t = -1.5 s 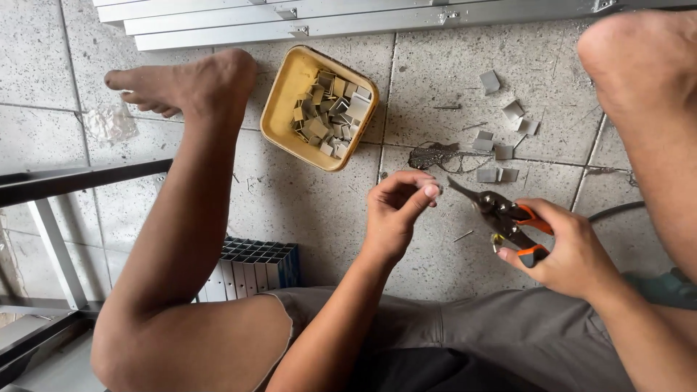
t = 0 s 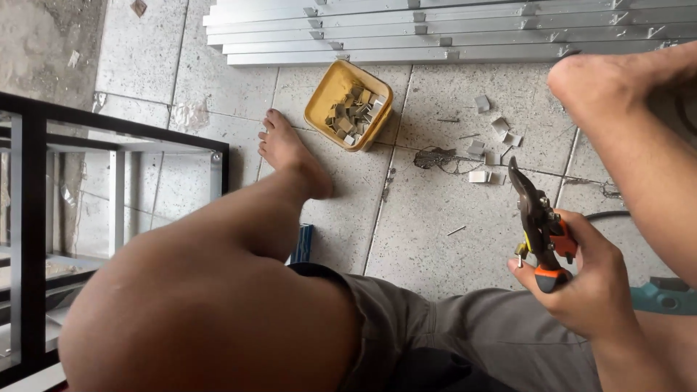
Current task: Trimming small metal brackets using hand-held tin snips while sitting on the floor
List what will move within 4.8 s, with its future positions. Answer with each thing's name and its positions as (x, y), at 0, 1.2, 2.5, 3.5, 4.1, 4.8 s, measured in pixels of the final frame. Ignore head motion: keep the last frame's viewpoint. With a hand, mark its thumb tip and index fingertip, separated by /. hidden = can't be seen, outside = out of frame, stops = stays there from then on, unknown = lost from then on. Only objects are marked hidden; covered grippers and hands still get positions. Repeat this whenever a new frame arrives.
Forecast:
orange-handled tin snips: (539, 226) (545, 204) (554, 197) stops
left hand: (296, 101)/(276, 136) (312, 109)/(304, 102) (342, 173)/(321, 169) (340, 172)/(317, 168) (281, 129)/(274, 129) (331, 169)/(325, 157)
right hand: (519, 267)/(537, 226) (521, 236)/(535, 203) (528, 234)/(541, 201) (529, 239)/(542, 201) (528, 237)/(543, 198) (526, 234)/(538, 201)

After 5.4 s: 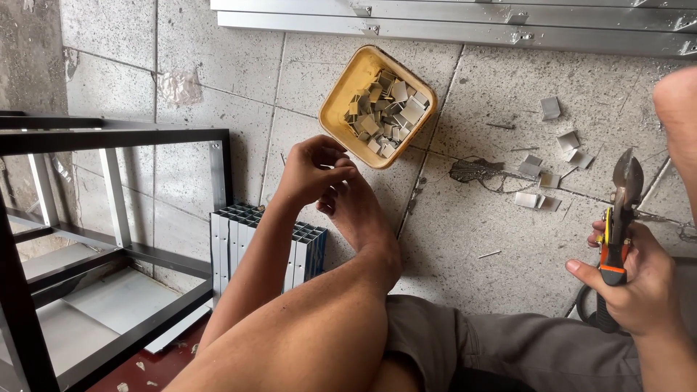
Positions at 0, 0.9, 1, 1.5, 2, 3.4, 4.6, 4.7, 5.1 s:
left hand: (353, 175)/(344, 155) (352, 174)/(342, 151) (353, 175)/(343, 149) (343, 164)/(344, 148) (329, 181)/(344, 167) (285, 161)/(288, 144) (343, 196)/(332, 177) stops

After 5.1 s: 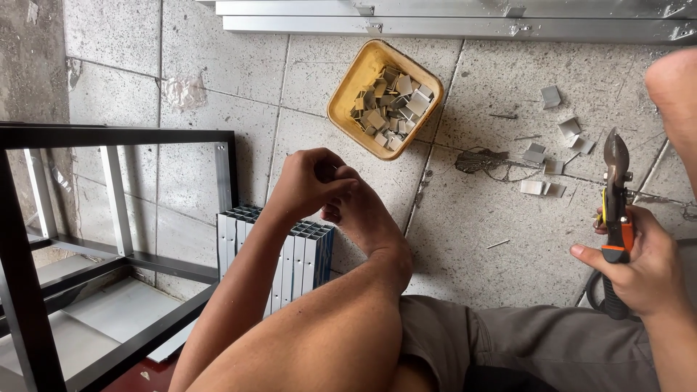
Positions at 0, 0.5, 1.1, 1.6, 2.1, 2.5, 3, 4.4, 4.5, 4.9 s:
orange-handled tin snips: (615, 205) (614, 207) (615, 206) (623, 212) (603, 221) (528, 213) (518, 225) (550, 205) (547, 207) (530, 213)
small metal angle bracket: hidden hidden hidden hidden (413, 101) (464, 182) (467, 201) (500, 133) stops
small metal angle bracket: hidden hidden hidden hidden hidden hidden hidden (392, 129) (411, 153) (427, 163)
left hand: (352, 189)/(343, 173) (354, 187)/(347, 170) (350, 177)/(331, 171) (400, 88)/(398, 79) (423, 101)/(420, 93) (471, 188)/(462, 175) (470, 203)/(467, 189) (397, 133)/(395, 125) (429, 155)/(422, 137) (444, 168)/(452, 140)
right hand: (583, 252)/(604, 218) (582, 254)/(602, 218) (583, 254)/(603, 219) (588, 258)/(611, 218) (573, 259)/(602, 221) (542, 247)/(558, 185) (527, 242)/(541, 194) (559, 236)/(571, 181) (554, 239)/(566, 182) (545, 239)/(556, 183)

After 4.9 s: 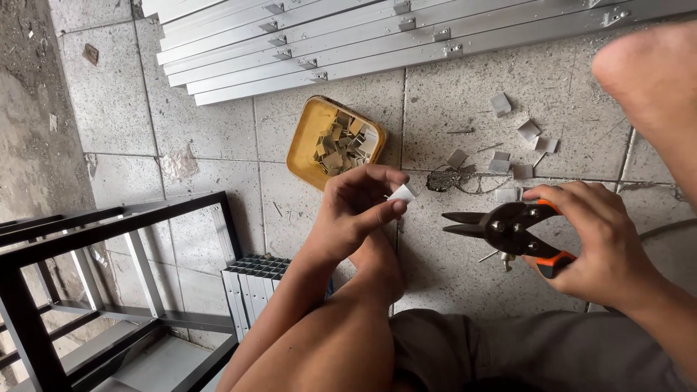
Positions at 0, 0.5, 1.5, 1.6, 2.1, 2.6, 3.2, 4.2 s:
orange-handled tin snips: (512, 230) (509, 225) (496, 239) (496, 238) (498, 235) (590, 164) (552, 196) (507, 227)
small metal angle bracket: (402, 195) (399, 196) (422, 232) (420, 230) (429, 230) (432, 207) (465, 133) (465, 133)
left hand: (401, 211)/(403, 182) (403, 211)/(403, 193) (422, 232)/(415, 227) (420, 231)/(412, 226) (424, 233)/(416, 228) (424, 217)/(429, 201) (333, 134)/(337, 129) (419, 215)/(419, 176)
right hand: (535, 253)/(530, 197) (525, 251)/(527, 192) (528, 258)/(514, 211) (530, 259)/(515, 215) (534, 249)/(520, 205) (564, 211)/(573, 192) (546, 231)/(564, 219) (531, 255)/(531, 208)

